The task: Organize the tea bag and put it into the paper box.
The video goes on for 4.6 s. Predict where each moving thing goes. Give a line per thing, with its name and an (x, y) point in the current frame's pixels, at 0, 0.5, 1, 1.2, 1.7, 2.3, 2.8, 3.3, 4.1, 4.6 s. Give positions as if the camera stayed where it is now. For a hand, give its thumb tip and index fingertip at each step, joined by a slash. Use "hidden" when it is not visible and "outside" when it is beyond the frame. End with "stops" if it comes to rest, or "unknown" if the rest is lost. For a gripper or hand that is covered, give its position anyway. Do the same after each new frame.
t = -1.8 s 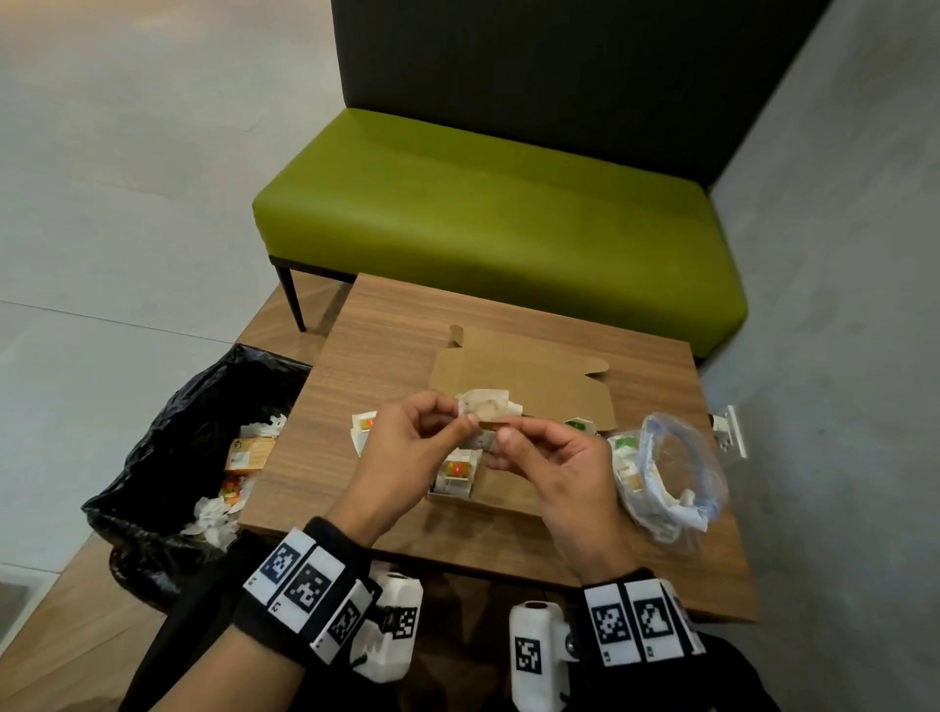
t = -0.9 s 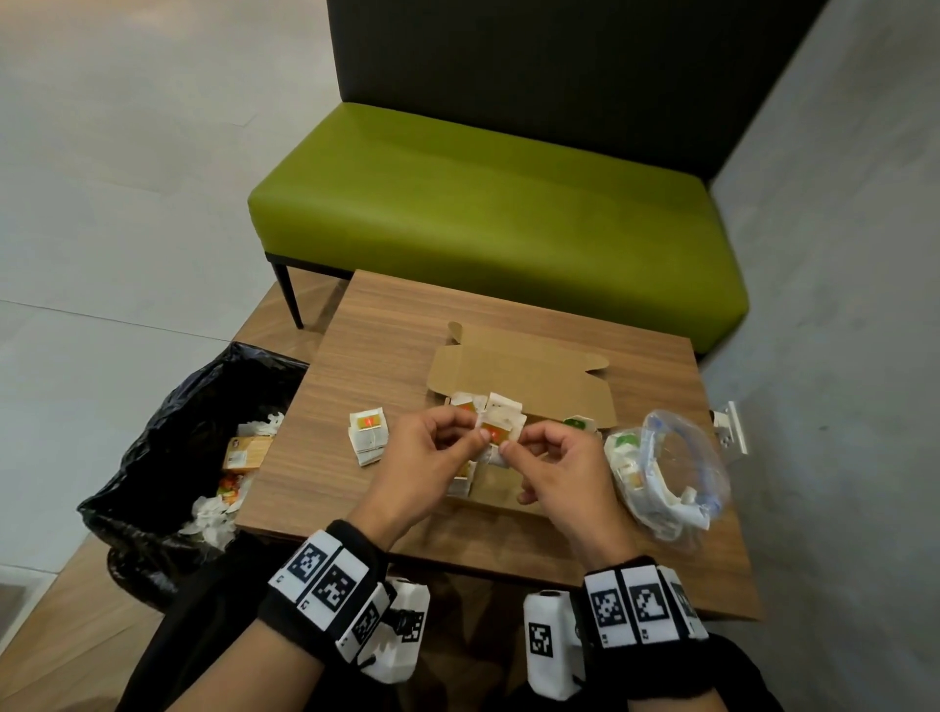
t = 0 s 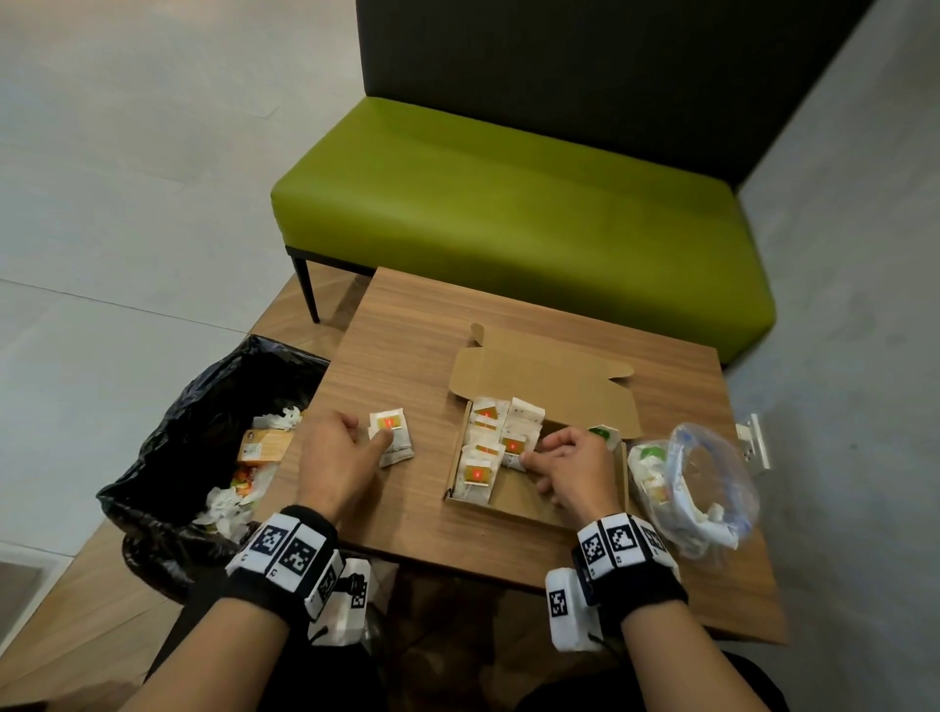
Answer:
white tea bag with orange tag: (391, 436) (402, 446) (416, 422) (436, 414) (442, 420) (468, 421) (514, 430) (520, 425) (562, 430) (522, 453)
left hand: (389, 428)/(362, 427) (401, 441)/(389, 443) (408, 426)/(394, 418) (422, 421)/(403, 401) (417, 454)/(428, 410) (474, 461)/(474, 412) (460, 413)/(476, 415) (478, 427)/(488, 422) (474, 417)/(479, 406) (459, 457)/(457, 444)
right hand: (520, 454)/(541, 448) (548, 441)/(562, 447) (468, 443)/(477, 442) (440, 430)/(447, 423) (442, 419)/(442, 421) (468, 419)/(458, 410) (508, 431)/(506, 432) (523, 425)/(544, 412) (562, 439)/(563, 445) (525, 458)/(532, 456)

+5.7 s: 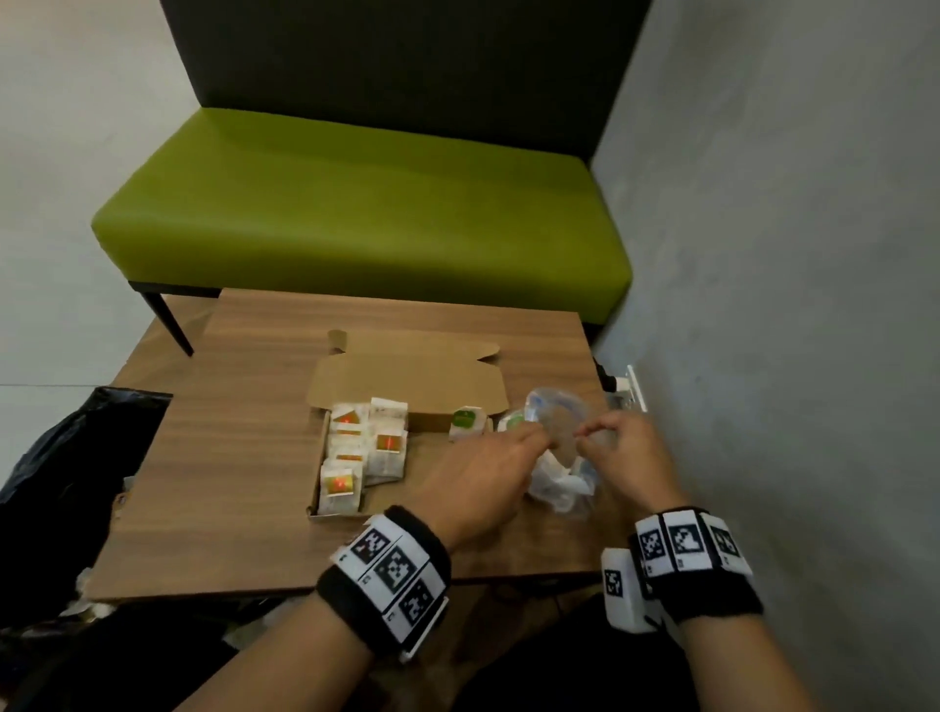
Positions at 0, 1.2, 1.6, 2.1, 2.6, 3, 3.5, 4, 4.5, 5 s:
white tea bag with orange tag: hidden (545, 467) (596, 427) (471, 433) (396, 462) (385, 469) stops
white tea bag with orange tag: hidden hidden hidden hidden hidden hidden hidden (530, 467) (533, 460) (591, 430)
left hand: (518, 469)/(558, 438) (534, 497)/(543, 475) (542, 480)/(552, 461) (466, 439)/(471, 441) (313, 426)/(318, 422) (324, 433)/(329, 432) (502, 475)/(540, 447) (521, 492)/(528, 458) (523, 496)/(530, 458) (526, 471)/(542, 442)
right hand: (576, 443)/(573, 439) (543, 464)/(550, 459) (605, 431)/(604, 428) (473, 444)/(474, 437) (398, 469)/(411, 479) (383, 479)/(404, 477) (572, 435)/(571, 437) (542, 457)/(543, 453) (510, 471)/(533, 450) (578, 436)/(588, 433)

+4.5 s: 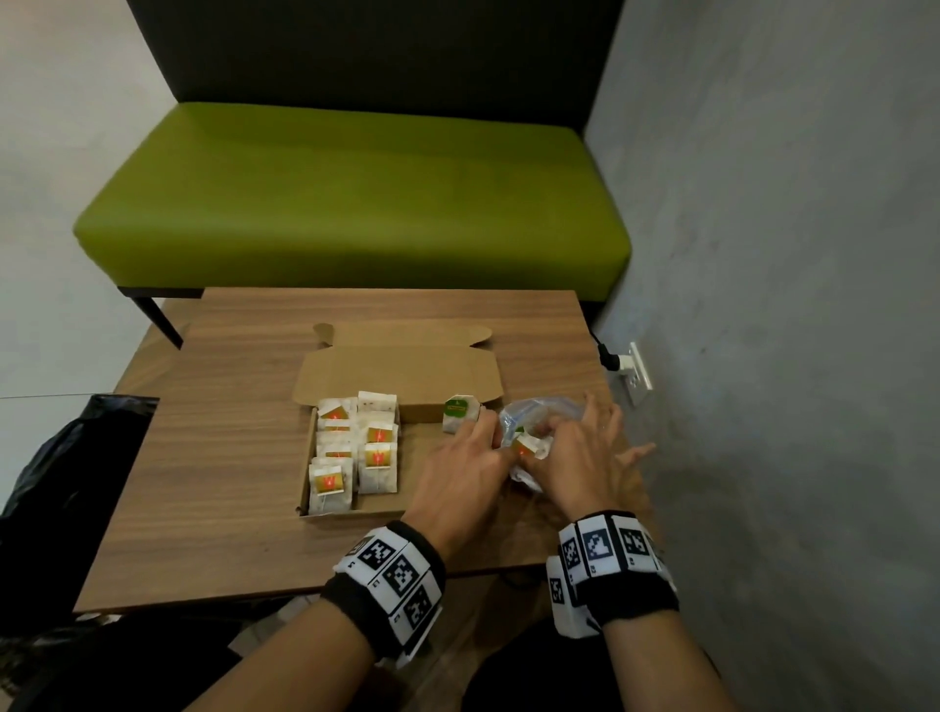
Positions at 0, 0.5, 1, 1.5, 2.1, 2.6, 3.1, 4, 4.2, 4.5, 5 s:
white tea bag with orange tag: (530, 446) (587, 413) (472, 441) (367, 454) (378, 473) stops
white tea bag with orange tag: hidden hidden hidden hidden hidden hidden hidden hidden hidden (539, 420) (589, 425)
left hand: (520, 484)/(526, 444) (520, 458)/(537, 428) (462, 431)/(471, 439) (356, 441)/(373, 443) (303, 462)/(301, 449) (308, 476)/(303, 457) (523, 451)/(533, 433) (540, 455)/(545, 396) (546, 447)/(543, 390) (546, 446)/(539, 388) (540, 393)/(537, 405)
right hand: (506, 459)/(530, 436) (572, 419)/(583, 416) (483, 422)/(483, 411) (372, 449)/(374, 454) (379, 467)/(388, 473) (372, 488)/(398, 466) (582, 427)/(588, 426) (548, 419)/(552, 403) (534, 426)/(544, 419) (537, 431)/(544, 426) (602, 437)/(605, 426)

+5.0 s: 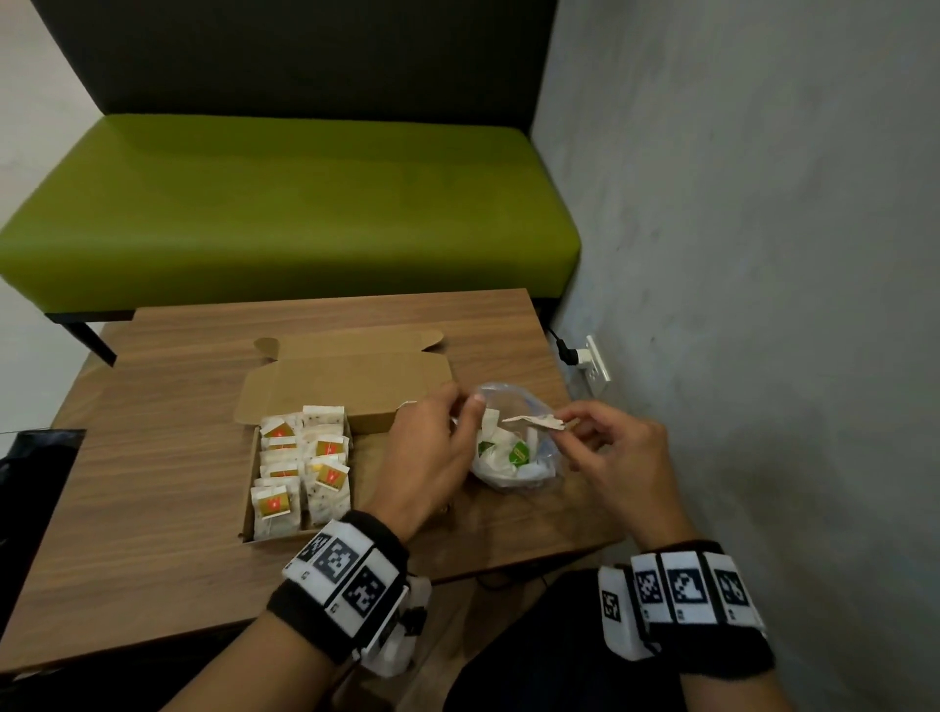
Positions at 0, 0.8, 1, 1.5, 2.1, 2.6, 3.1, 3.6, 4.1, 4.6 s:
white tea bag with orange tag: (536, 421) (417, 437) (383, 445) (361, 467) (352, 448) (334, 449) (344, 459) (326, 502) stops
left hand: (483, 393)/(484, 406) (410, 439)/(434, 442) (374, 446)/(400, 453) (363, 466)/(353, 504) (350, 450)/(363, 466) (338, 455)/(343, 470) (238, 477)/(234, 463) (254, 501)/(241, 486) (254, 506)/(241, 494) (392, 452)/(404, 419)
right hand: (550, 433)/(551, 421) (434, 482)/(434, 421) (404, 479)/(393, 464) (413, 462)/(386, 434) (377, 447)/(377, 432) (358, 449)/(373, 434) (345, 471)/(361, 474) (335, 504)/(358, 505) (324, 513)/(350, 508) (514, 403)/(518, 402)

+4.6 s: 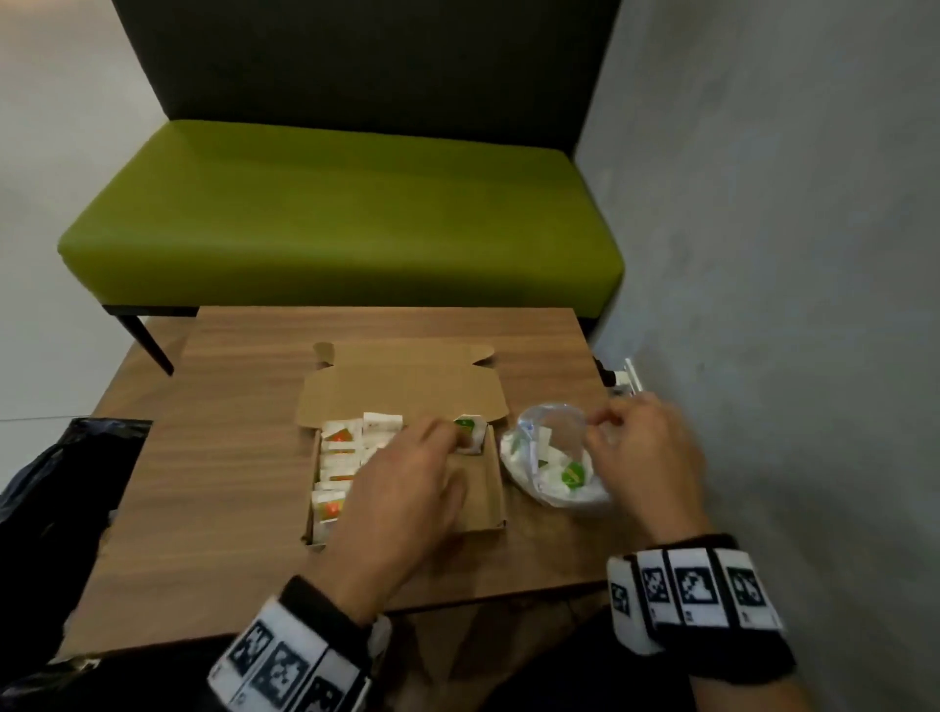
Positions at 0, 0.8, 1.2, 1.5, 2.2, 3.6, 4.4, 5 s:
white tea bag with green tag: hidden (604, 461) (590, 464) (603, 445) (565, 449) (438, 504) (481, 442) (481, 438)
left hand: (466, 466)/(479, 434) (567, 504)/(569, 486) (570, 509)/(562, 490) (568, 506)/(562, 484) (538, 443)/(545, 453) (439, 483)/(446, 478) (462, 429)/(459, 434) (517, 415)/(490, 394)
right hand: (581, 425)/(583, 423) (583, 466)/(592, 446) (574, 479)/(600, 454) (588, 446)/(591, 447) (568, 446)/(561, 433) (457, 491)/(452, 479) (607, 442)/(605, 437) (587, 456)/(581, 444)

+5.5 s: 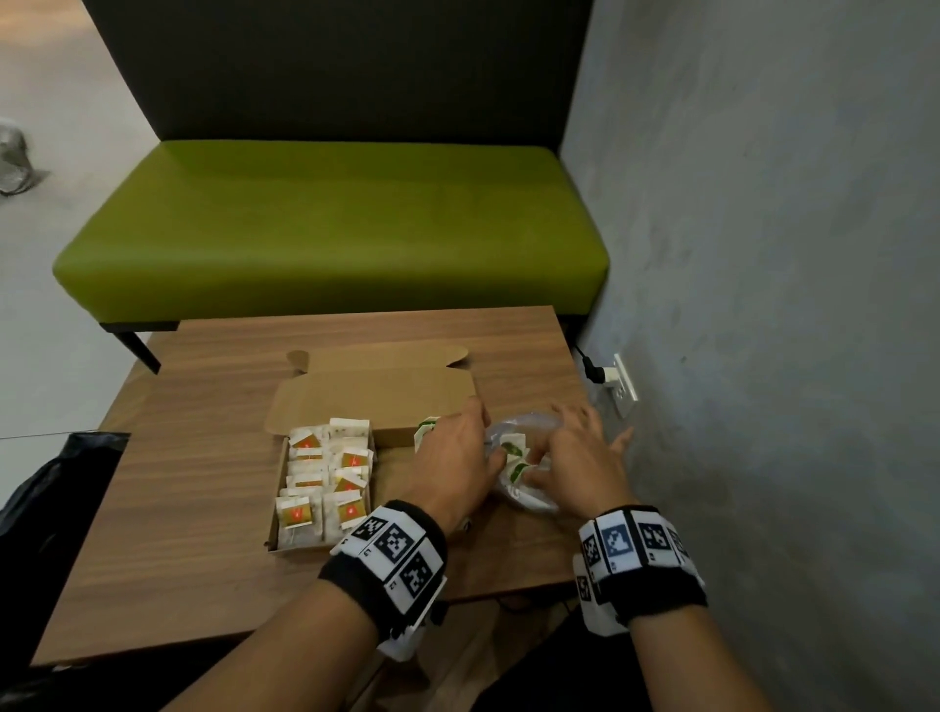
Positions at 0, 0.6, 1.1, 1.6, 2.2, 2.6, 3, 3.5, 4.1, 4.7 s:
white tea bag with green tag: (513, 448) (552, 427) (554, 418) (582, 406) (439, 441) (435, 456) (439, 451) (427, 435) stops
white tea bag with green tag: hidden (548, 453) (545, 451) (546, 457) (535, 459) (528, 461) (528, 461) (521, 450) (556, 441) (514, 455)
left hand: (503, 440)/(490, 424) (516, 437)/(493, 412) (538, 435)/(532, 423) (552, 437)/(539, 398) (439, 432)/(438, 444) (432, 448)/(432, 445) (431, 440)/(426, 434) (502, 443)/(512, 421) (509, 452)/(515, 436) (507, 459)/(519, 451)
right hand: (517, 478)/(523, 466) (561, 430)/(559, 428) (564, 431)/(565, 426) (597, 409)/(597, 403) (493, 444)/(493, 435) (542, 424)/(536, 432) (545, 431)/(540, 436) (510, 455)/(533, 443) (558, 453)/(566, 443) (518, 484)/(521, 467)

